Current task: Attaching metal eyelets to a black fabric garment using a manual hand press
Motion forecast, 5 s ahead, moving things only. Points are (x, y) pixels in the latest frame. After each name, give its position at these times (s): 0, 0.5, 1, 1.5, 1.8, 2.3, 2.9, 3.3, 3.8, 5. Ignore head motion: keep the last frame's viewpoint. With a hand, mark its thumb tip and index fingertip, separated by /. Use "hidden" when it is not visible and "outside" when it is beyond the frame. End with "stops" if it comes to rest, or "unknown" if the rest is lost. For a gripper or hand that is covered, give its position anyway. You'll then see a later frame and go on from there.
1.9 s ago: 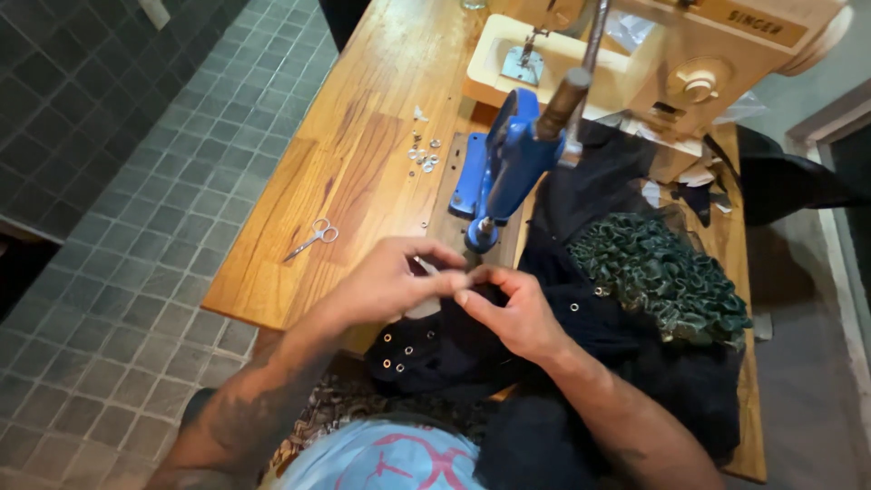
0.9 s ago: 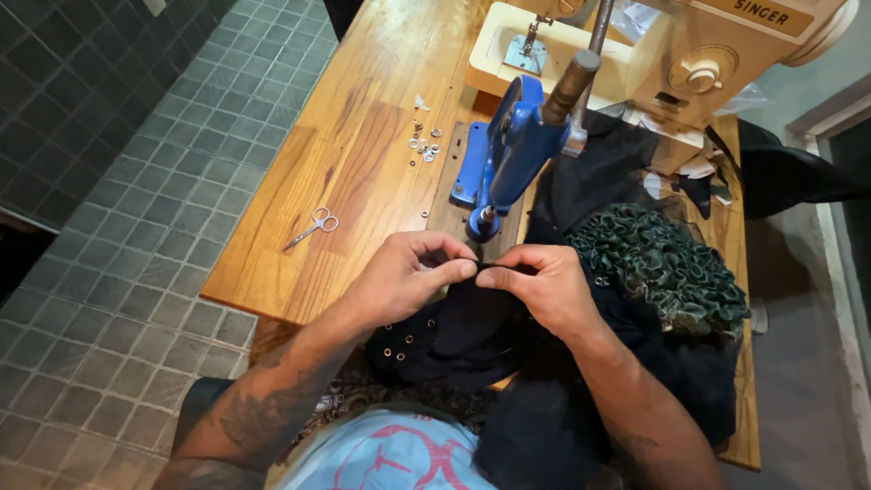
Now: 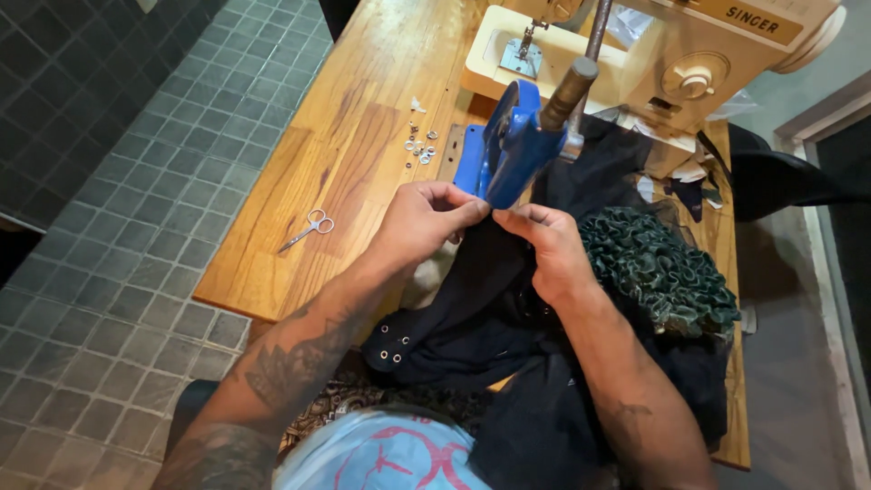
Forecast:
black garment with eyelets: (504, 320) (499, 316) (498, 317) (505, 318) (507, 320) (503, 323) (501, 321) (502, 322) (496, 324) (508, 297)
left hand: (486, 209)/(480, 206) (476, 209)/(473, 214) (485, 208)/(483, 203) (487, 212)/(483, 204) (489, 211)/(483, 204) (487, 209)/(475, 210) (484, 210)/(471, 216) (476, 214)/(467, 224) stops
right hand: (492, 214)/(503, 227) (486, 205)/(492, 218) (483, 213)/(490, 204) (492, 217)/(500, 213) (485, 208)/(488, 210) (488, 208)/(494, 211) (489, 212)/(496, 216) (494, 219)/(497, 220) (490, 220)/(493, 220) (277, 254)/(287, 263)

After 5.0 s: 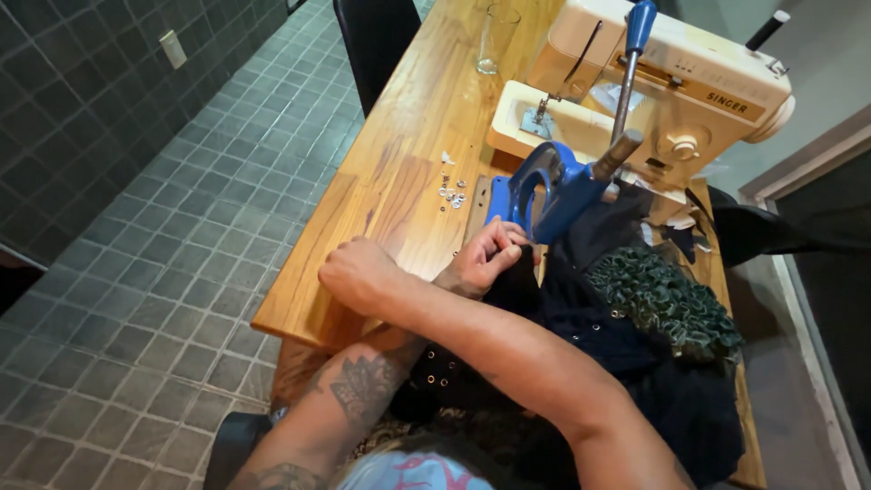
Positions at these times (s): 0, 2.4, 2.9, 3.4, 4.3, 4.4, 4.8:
black garment with eyelets: (551, 320) (554, 337) (552, 331) (540, 336) stops
small silver scissors: hidden hidden (520, 445) (557, 281) (554, 259) stops

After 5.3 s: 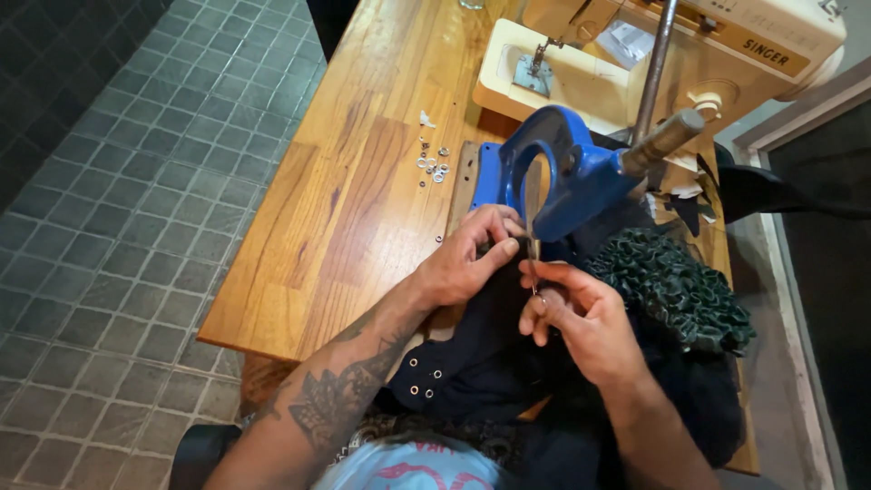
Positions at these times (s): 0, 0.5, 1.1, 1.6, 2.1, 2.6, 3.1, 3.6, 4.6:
black garment with eyelets: (524, 354) (524, 351) (527, 349) (527, 344) (526, 346) (516, 347) (555, 336) (560, 332) (557, 373)
small silver scissors: (535, 269) (529, 278) (550, 287) (538, 301) (542, 315) (528, 306) (290, 313) (280, 302) (320, 311)
right hand: (538, 303)/(533, 269) (532, 292)/(520, 270) (541, 281)/(545, 271) (531, 263)/(529, 248) (550, 266)/(533, 252) (540, 274)/(524, 244) (320, 313)/(317, 306) (295, 297)/(305, 301) outside

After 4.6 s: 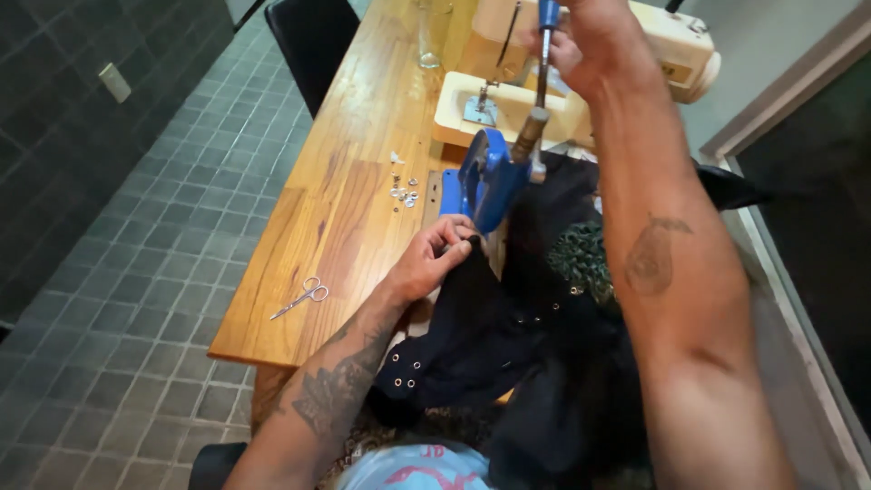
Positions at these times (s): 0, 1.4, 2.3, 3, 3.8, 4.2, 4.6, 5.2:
black garment with eyelets: (510, 340) (511, 355) (499, 355) (499, 351) (513, 341) (519, 348) (520, 342) (607, 345)
blue-handled hand press lever: (546, 54) (605, 218) (610, 263) (634, 258) (543, 70) (555, 137) stops
left hand: (466, 246)/(453, 253) (481, 253)/(476, 237) (483, 268)/(473, 246) (483, 265)/(471, 246) (475, 259)/(470, 241) (442, 250)/(444, 247) (382, 289)/(384, 284) (571, 455)/(592, 458)
right hand: outside (703, 242)/(643, 228) (670, 339)/(601, 297) (696, 311)/(610, 260) (568, 104)/(536, 89) (538, 322)/(529, 296) (581, 275)/(574, 262) (718, 306)/(697, 277)

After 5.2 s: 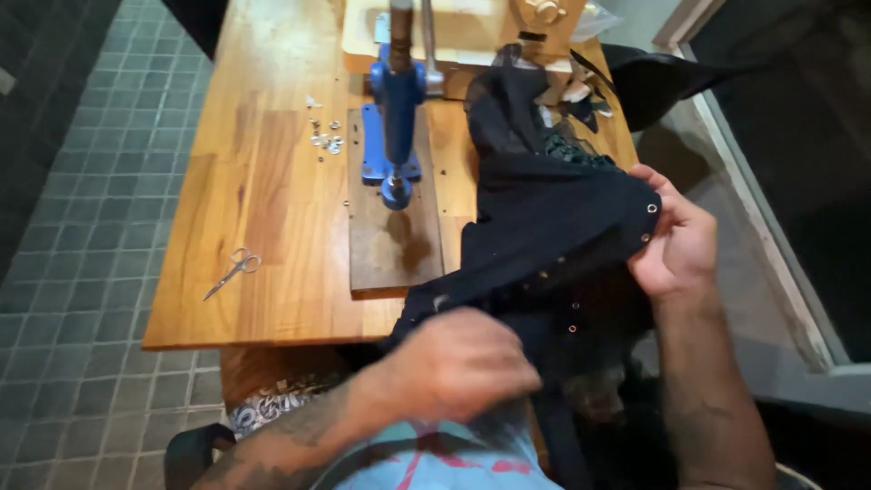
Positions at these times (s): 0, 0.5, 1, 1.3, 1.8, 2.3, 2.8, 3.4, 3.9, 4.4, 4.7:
black garment with eyelets: (551, 259) (556, 283) (588, 252) (601, 227) (551, 253) (546, 250) (550, 248) (542, 254) (533, 263) (519, 265) (522, 258)
loose pale thread: hidden hidden (537, 280) (537, 280) (537, 280) (537, 280) (528, 278) (492, 301) hidden hidden hidden
left hand: (504, 376)/(529, 374) (505, 247)/(494, 237) (527, 131)/(521, 138) (555, 86)/(555, 92) (504, 208)/(489, 210) (479, 261)/(472, 259) (509, 286)/(506, 281) (458, 298)/(460, 297) (336, 285)/(331, 293) (341, 283)/(326, 267) (409, 280)/(403, 255)
right hand: (655, 198)/(634, 171) (625, 246)/(616, 206) (725, 199)/(703, 181) (735, 190)/(736, 175) (648, 211)/(649, 209) (649, 208)/(651, 203) (646, 210)/(649, 204) (649, 210)/(653, 201) (652, 252)/(641, 191) (606, 261)/(609, 205) (622, 249)/(627, 204)

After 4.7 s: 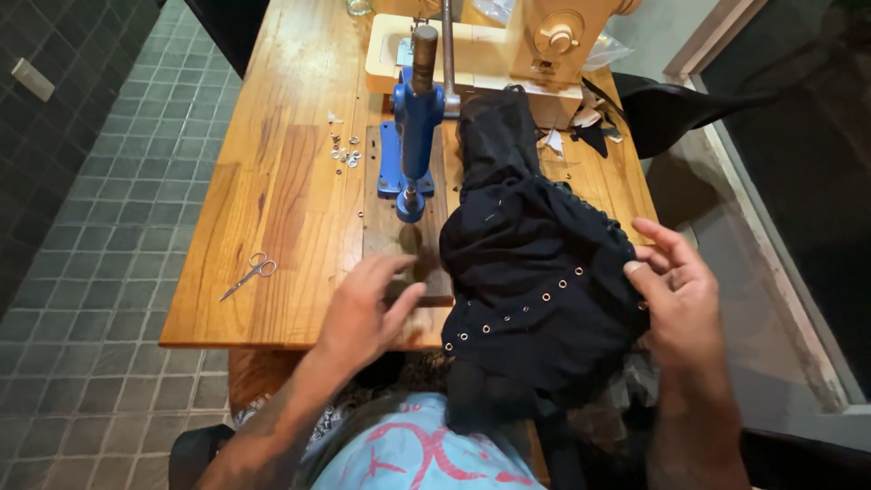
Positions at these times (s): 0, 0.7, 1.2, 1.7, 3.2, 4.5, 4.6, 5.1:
black garment with eyelets: (531, 272) (516, 282) (462, 284) (473, 279) (534, 314) (437, 287) (435, 288) (435, 294)
left hand: (421, 287)/(416, 263) (463, 326)/(461, 311) (364, 296)/(372, 299) (375, 272)/(386, 278) (351, 338)/(377, 320) (305, 276)/(311, 286) (298, 282)/(307, 293) (304, 284)/(312, 276)
right hand: (629, 266)/(634, 224) (552, 281)/(554, 200) (467, 256)/(453, 224) (403, 291)/(400, 284) (801, 299)/(767, 224) (528, 224)/(529, 221) stops

